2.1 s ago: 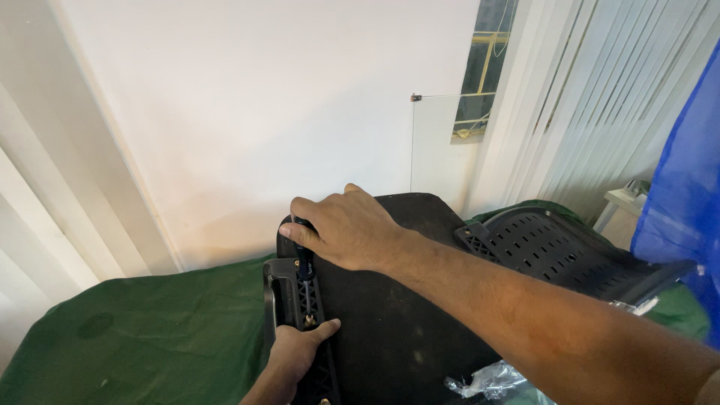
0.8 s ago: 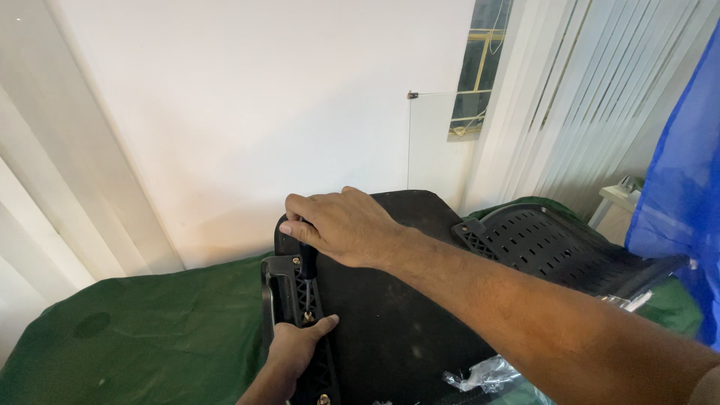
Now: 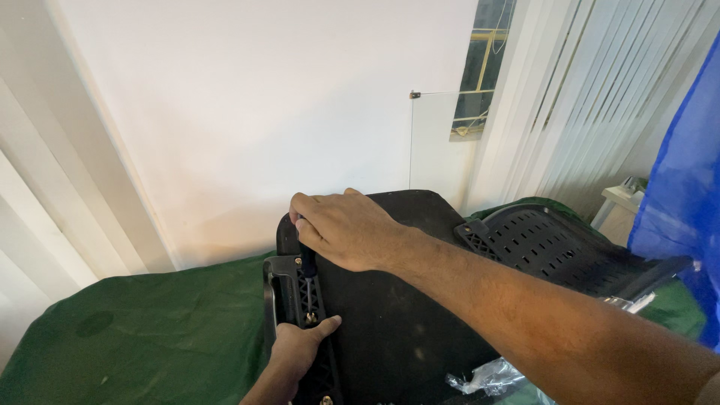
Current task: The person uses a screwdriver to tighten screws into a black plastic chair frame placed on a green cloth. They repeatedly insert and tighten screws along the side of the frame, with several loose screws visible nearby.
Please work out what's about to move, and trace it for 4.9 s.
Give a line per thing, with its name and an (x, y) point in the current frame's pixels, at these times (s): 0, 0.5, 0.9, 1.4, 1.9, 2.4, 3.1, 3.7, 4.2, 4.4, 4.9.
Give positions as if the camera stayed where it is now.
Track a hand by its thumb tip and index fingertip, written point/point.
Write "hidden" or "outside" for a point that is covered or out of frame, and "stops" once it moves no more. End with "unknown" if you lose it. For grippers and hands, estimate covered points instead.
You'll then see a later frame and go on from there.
dark-handled screwdriver: (308, 264) (307, 264) (309, 267) (313, 266) (312, 266) (306, 259) (318, 254) (321, 253) (315, 210) (315, 217) (314, 222)
left hand: (336, 322)/(292, 341) (337, 320)/(294, 337) (336, 321)/(300, 338) (333, 321)/(293, 337) (332, 318)/(299, 332) (316, 322)/(316, 334) (330, 321)/(314, 337) (327, 321)/(317, 336) (325, 319)/(322, 334) (327, 323)/(311, 338) (326, 320)/(321, 336)
right hand: (297, 223)/(303, 225) (298, 224)/(298, 221) (293, 229)/(305, 230) (297, 229)/(316, 229) (302, 228)/(307, 231) (298, 229)/(310, 226) (309, 232)/(308, 226) (313, 225)/(312, 221) (316, 185)/(321, 182) (314, 191)/(321, 189) (314, 199)/(321, 197)

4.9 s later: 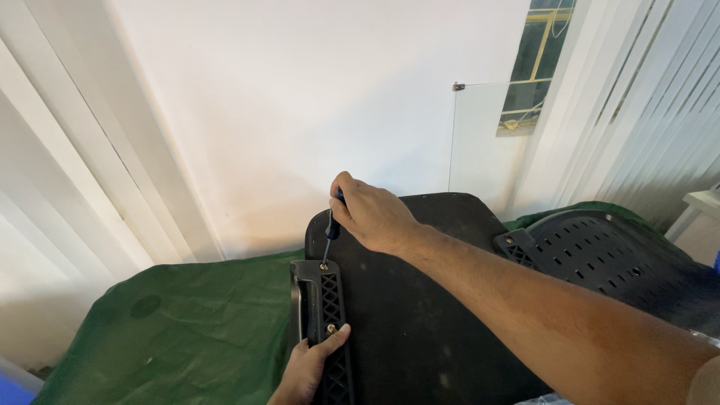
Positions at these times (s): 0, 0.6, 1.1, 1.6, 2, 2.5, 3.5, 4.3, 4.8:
left hand: (344, 327)/(340, 340) (344, 326)/(339, 341) (346, 328)/(335, 343) (344, 327)/(339, 337) (342, 328)/(335, 340) (340, 329)/(335, 341) (343, 329)/(335, 344) (343, 324)/(328, 340) (343, 322)/(323, 340)
right hand: (333, 201)/(341, 198) (323, 203)/(343, 201) (308, 190)/(316, 191) (311, 196)/(314, 194) (315, 191)/(314, 191) (316, 194)/(311, 185) (318, 188)/(313, 189) (325, 187)/(322, 190) (309, 195)/(325, 195)

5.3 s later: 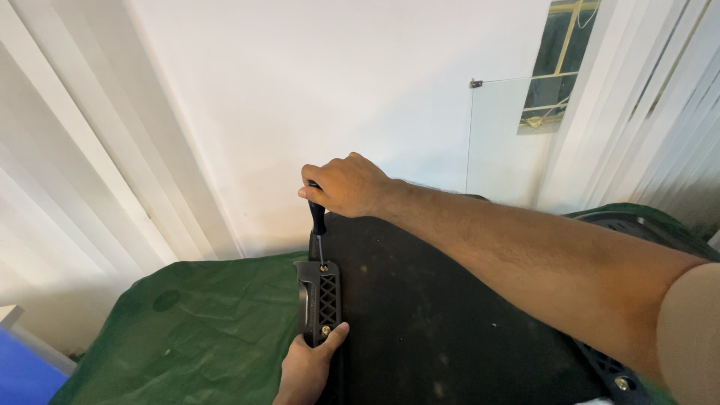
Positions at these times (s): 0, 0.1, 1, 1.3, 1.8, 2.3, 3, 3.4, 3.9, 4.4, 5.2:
right hand: (307, 190)/(320, 193) (306, 191)/(319, 193) (301, 195)/(311, 195) (308, 193)/(318, 192) (299, 192)/(312, 194) (314, 194)/(305, 188) (309, 194)/(302, 190) (310, 191)/(316, 190) (308, 191)/(310, 193) stops

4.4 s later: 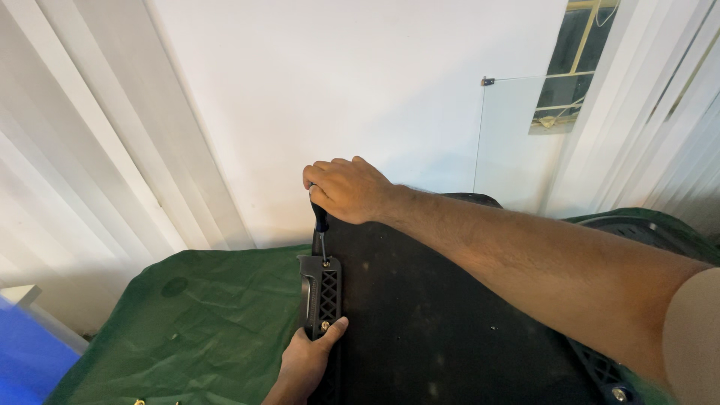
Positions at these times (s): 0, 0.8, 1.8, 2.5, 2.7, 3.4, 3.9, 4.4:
left hand: (343, 323)/(322, 340) (342, 320)/(321, 338) (315, 286)/(330, 312) (337, 278)/(322, 311) (341, 278)/(325, 320) (341, 279)/(325, 319) (341, 277)/(324, 311) (340, 274)/(324, 307)

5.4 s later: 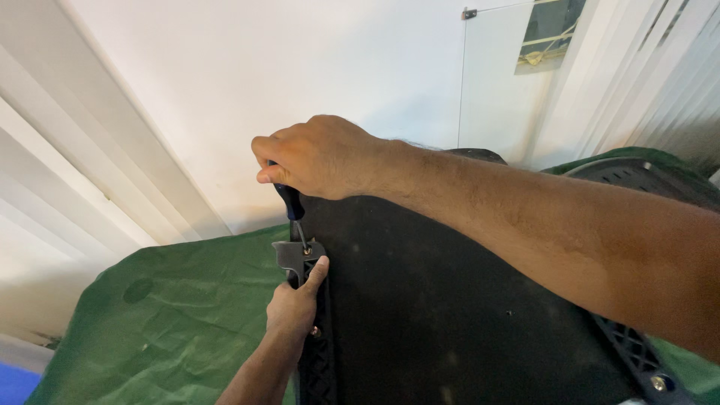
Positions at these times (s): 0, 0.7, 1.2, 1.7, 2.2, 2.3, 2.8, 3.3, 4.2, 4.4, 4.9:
left hand: (325, 261)/(310, 296) (324, 263)/(322, 292) (324, 263)/(306, 297) (323, 262)/(313, 294) (325, 262)/(308, 296) (325, 263)/(310, 295) (326, 263)/(316, 294) (325, 262)/(316, 294) (322, 261)/(323, 287) (325, 265)/(311, 294) (326, 264)/(314, 295)
right hand: (256, 182)/(280, 170) (274, 174)/(278, 173) (267, 168)/(274, 167) (265, 169)/(280, 170) (258, 172)/(273, 177) (259, 167)/(263, 175) (269, 165)/(264, 167) (267, 166)/(279, 175) (274, 166)/(273, 171) (260, 174)/(277, 177) (272, 172)/(279, 172)

